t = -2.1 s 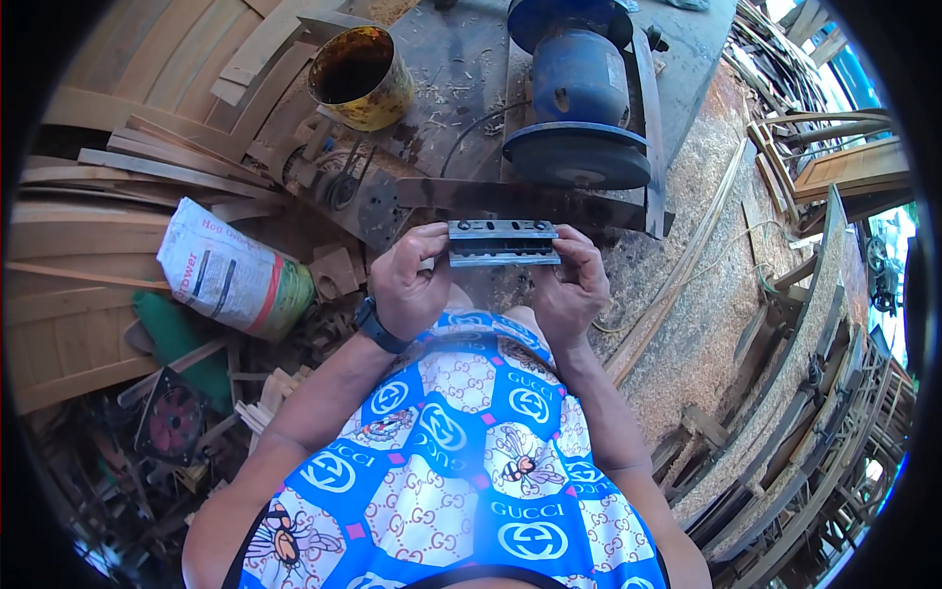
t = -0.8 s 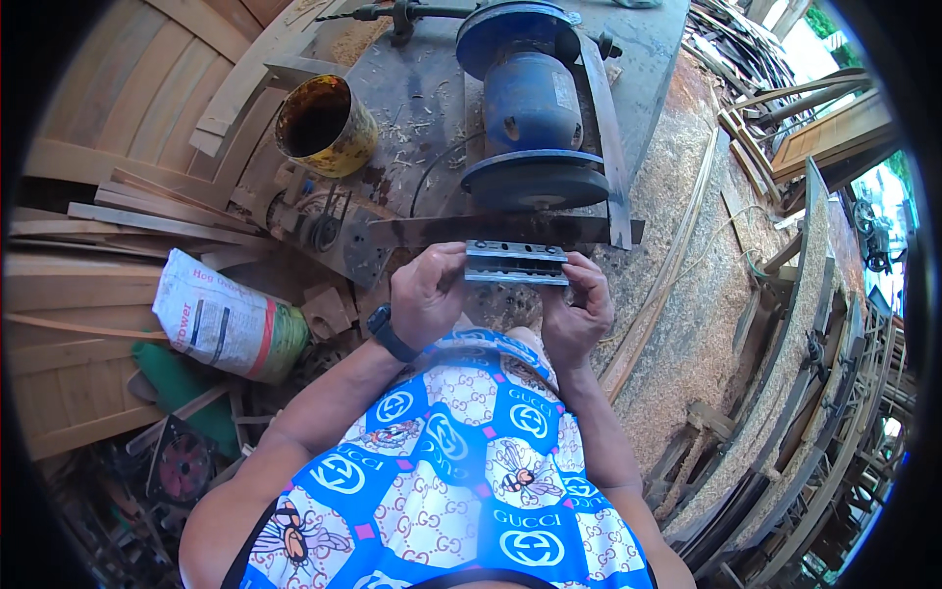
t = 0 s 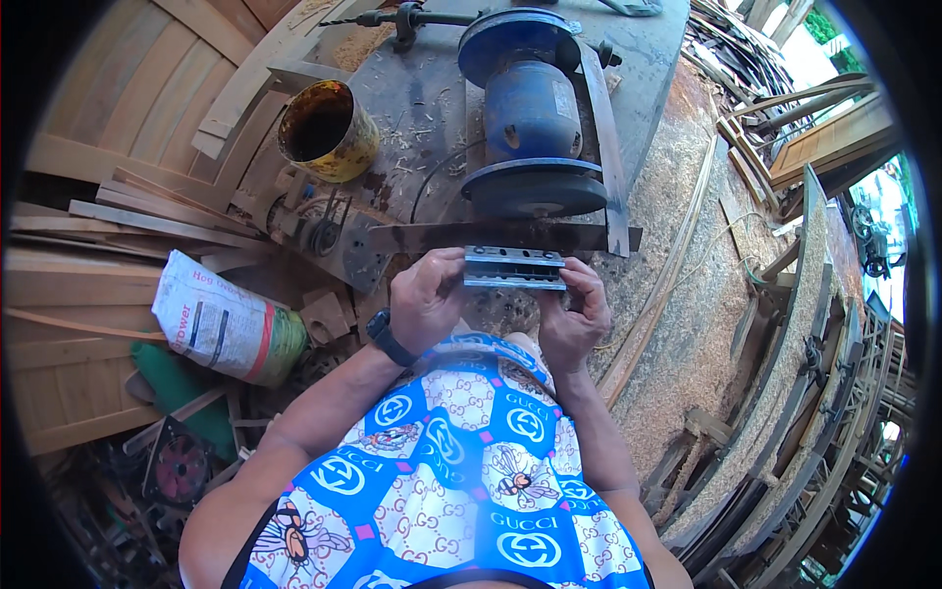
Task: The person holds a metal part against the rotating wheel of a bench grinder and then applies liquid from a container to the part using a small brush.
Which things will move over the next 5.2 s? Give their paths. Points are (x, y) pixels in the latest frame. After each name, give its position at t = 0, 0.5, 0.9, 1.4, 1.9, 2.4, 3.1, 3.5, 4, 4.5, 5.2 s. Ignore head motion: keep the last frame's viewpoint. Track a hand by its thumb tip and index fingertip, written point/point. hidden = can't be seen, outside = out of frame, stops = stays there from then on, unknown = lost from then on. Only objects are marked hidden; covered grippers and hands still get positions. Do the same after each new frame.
metal blade-holder jig with two blades: (514, 268) (517, 265) (517, 263) (517, 260) (516, 260) (530, 237) (549, 215) (554, 210) (557, 209) (550, 207) (520, 206)
left hand: (466, 277)/(460, 268) (469, 277)/(462, 265) (469, 275)/(463, 261) (469, 272)/(463, 259) (470, 270)/(463, 257) (501, 252)/(485, 239) (522, 225)/(505, 223) (529, 225)/(511, 220) (532, 224)/(517, 218) (525, 219)/(511, 218) (495, 219)/(479, 222)
right hand: (542, 281)/(560, 273) (544, 280)/(561, 272) (542, 279)/(561, 269) (544, 276)/(560, 266) (542, 274)/(561, 266) (557, 260)/(572, 243) (569, 236)/(587, 221) (575, 231)/(590, 218) (578, 230)/(593, 218) (573, 228)/(589, 213) (548, 228)/(563, 211)

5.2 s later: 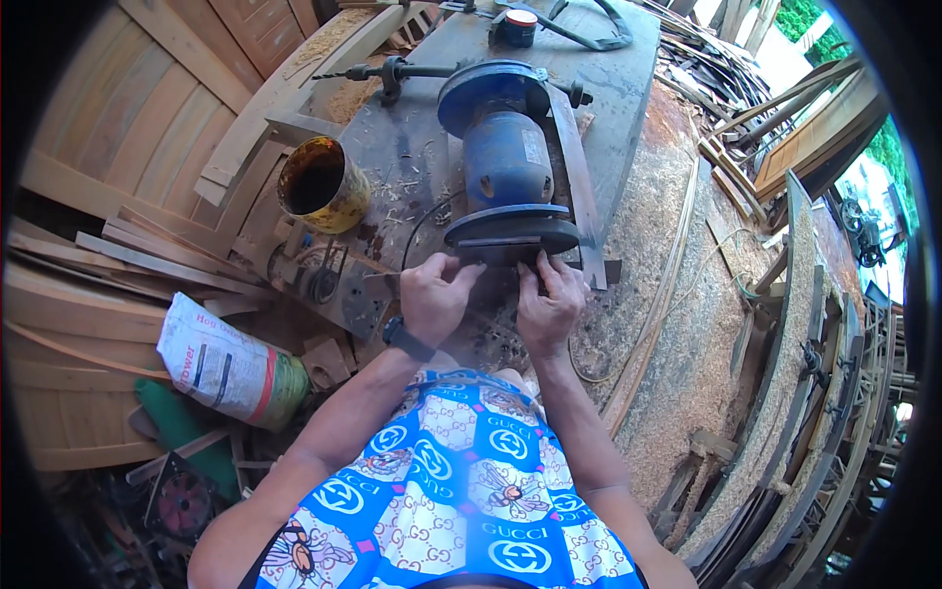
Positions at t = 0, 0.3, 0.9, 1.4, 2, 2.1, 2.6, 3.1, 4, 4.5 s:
metal blade-holder jig with two blades: (499, 250) (488, 251) (522, 251) (536, 248) (519, 249) (514, 248) (494, 250) (480, 250) (476, 263) (530, 252)
left hand: (477, 264)/(462, 267) (464, 266)/(452, 270) (499, 264)/(483, 269) (515, 262)/(496, 267) (496, 263)/(479, 267) (492, 262)/(476, 266) (470, 264)/(458, 267) (457, 268)/(443, 271) (452, 281)/(437, 282) (509, 272)/(493, 267)
right hand: (527, 268)/(540, 251) (515, 270)/(528, 252) (544, 269)/(559, 251) (558, 267)/(571, 251) (546, 267)/(559, 250) (541, 268)/(555, 249) (523, 268)/(536, 251) (507, 268)/(521, 252) (504, 277)/(518, 261) (556, 269)/(569, 252)

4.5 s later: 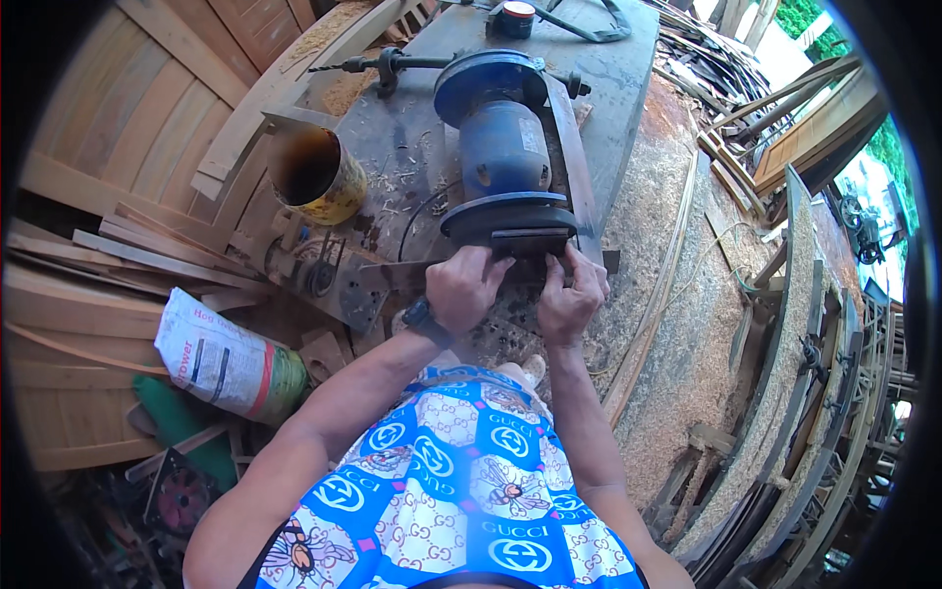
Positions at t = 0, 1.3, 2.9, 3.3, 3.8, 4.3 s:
metal blade-holder jig with two blades: (528, 241) (510, 238) (465, 240) (449, 240) (525, 248) (532, 240)
left hand: (507, 262)/(491, 257) (489, 257)/(472, 257) (443, 259)/(427, 263) (422, 258)/(411, 260) (503, 269)/(485, 266) (512, 257)/(494, 253)
right hand: (555, 259)/(568, 242) (536, 259)/(549, 242) (496, 261)/(510, 243) (479, 262)/(493, 244) (548, 266)/(563, 249) (554, 258)/(569, 240)

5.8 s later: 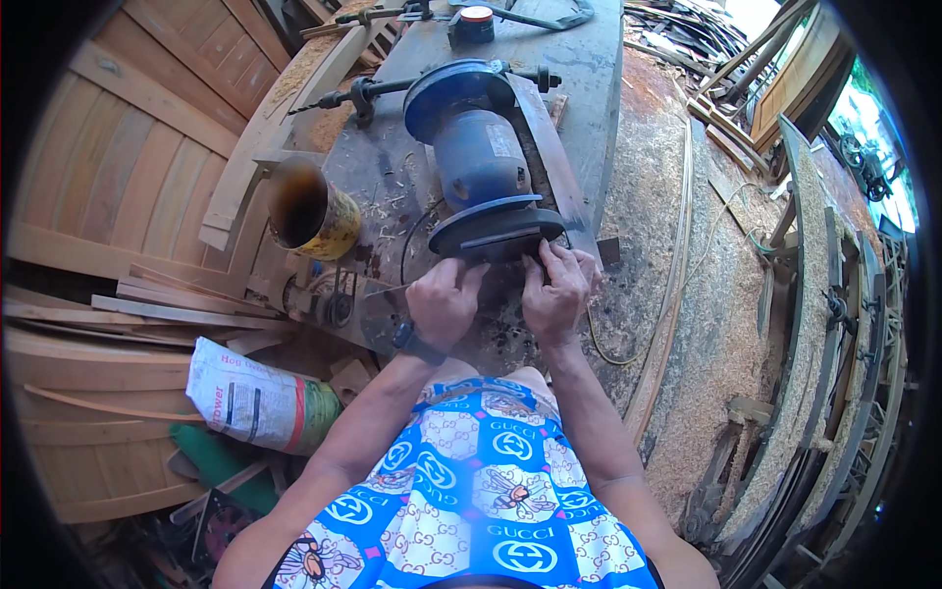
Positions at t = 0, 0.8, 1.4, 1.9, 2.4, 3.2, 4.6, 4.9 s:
metal blade-holder jig with two blades: (500, 247) (473, 253) (464, 254) (444, 263) (366, 315) (305, 310) (300, 282) (301, 277)
left hand: (482, 267)/(465, 271) (452, 274)/(439, 280) (443, 276)/(432, 281) (423, 285)/(414, 287) (350, 338)/(331, 334) (288, 326)/(274, 319) (282, 299)/(270, 292) (283, 296)/(271, 289)
right hand: (531, 260)/(542, 241) (503, 266)/(513, 248) (494, 270)/(504, 250) (473, 278)/(483, 258) (407, 326)/(404, 311) (335, 323)/(330, 310) (329, 297)/(326, 282) (329, 292)/(325, 279)

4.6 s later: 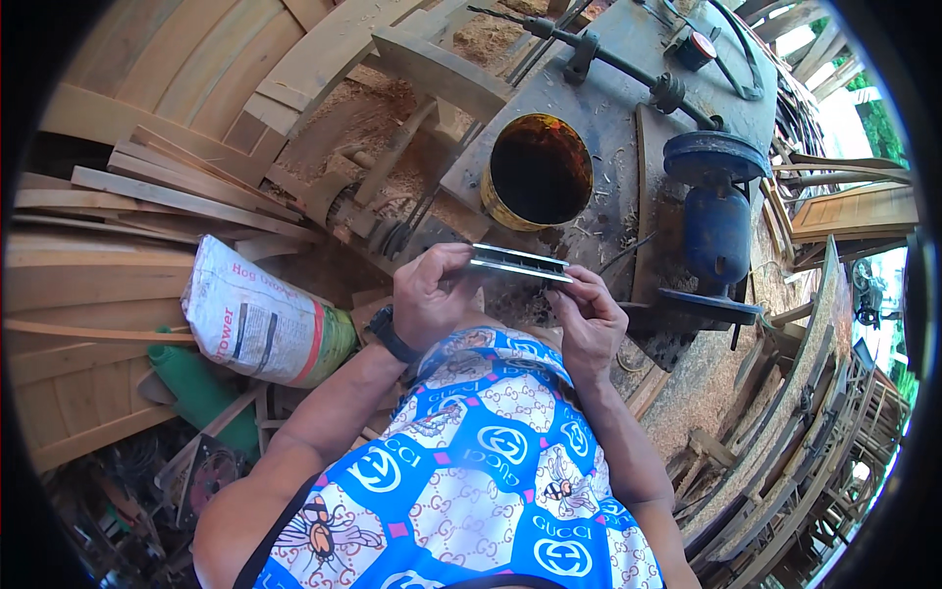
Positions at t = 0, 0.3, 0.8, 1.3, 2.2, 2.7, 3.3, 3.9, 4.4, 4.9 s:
metal blade-holder jig with two blades: (520, 264) (524, 259) (530, 261) (534, 264) (519, 269) (520, 267) (524, 262) (538, 163) stops
left hand: (477, 273)/(467, 260) (483, 271)/(472, 258) (489, 268)/(475, 257) (493, 273)/(480, 258) (476, 275)/(469, 262) (481, 271)/(467, 261) (480, 268)/(473, 255) (527, 160)/(519, 150) (516, 169)/(515, 169) (523, 155)/(540, 145)
right hand: (552, 296)/(558, 280) (555, 291)/(561, 276) (561, 289)/(568, 276) (564, 290)/(570, 279) (554, 294)/(561, 282) (554, 292)/(559, 281) (560, 289)/(564, 276) (584, 240)/(588, 223) (592, 272)/(595, 257) (590, 267)/(591, 251)

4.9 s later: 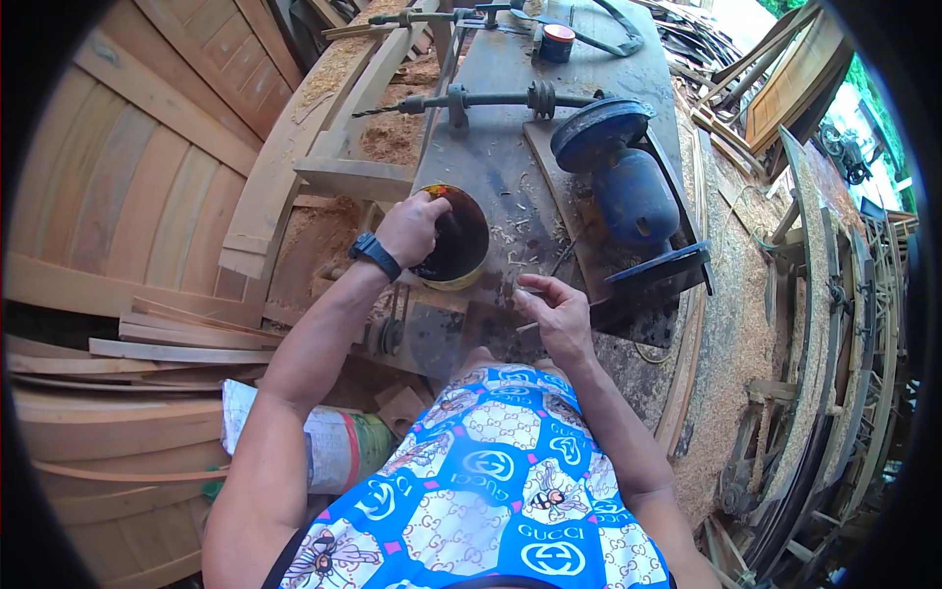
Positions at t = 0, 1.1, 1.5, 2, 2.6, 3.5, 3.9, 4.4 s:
metal blade-holder jig with two blades: (445, 224) (433, 239) (434, 228) (447, 224) (436, 245) (433, 257) (432, 259) (435, 265)
left hand: (432, 227)/(443, 211) (423, 244)/(407, 239) (411, 239)/(414, 233) (423, 232)/(446, 224) (416, 267)/(451, 217) (396, 289)/(452, 218) (395, 287)/(458, 218) (397, 294)/(458, 225)
right hand: (519, 295)/(519, 280) (468, 256)/(461, 209) (460, 249)/(477, 190) (448, 244)/(447, 200) (447, 284)/(436, 257) (469, 261)/(462, 223) (467, 261)/(467, 211) (471, 265)/(456, 212)

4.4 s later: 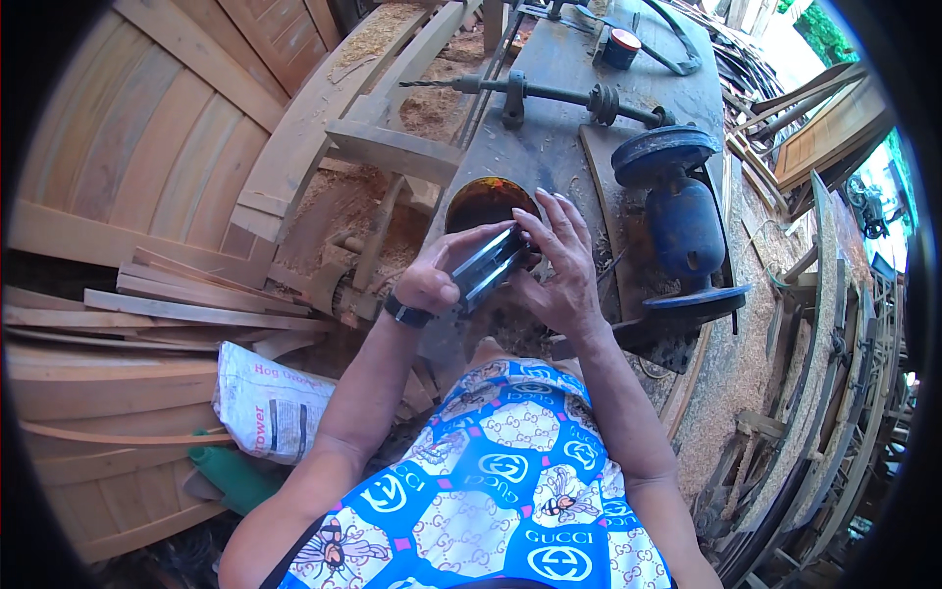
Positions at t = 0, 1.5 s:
right hand: (522, 268)/(519, 211) (505, 281)/(495, 231)

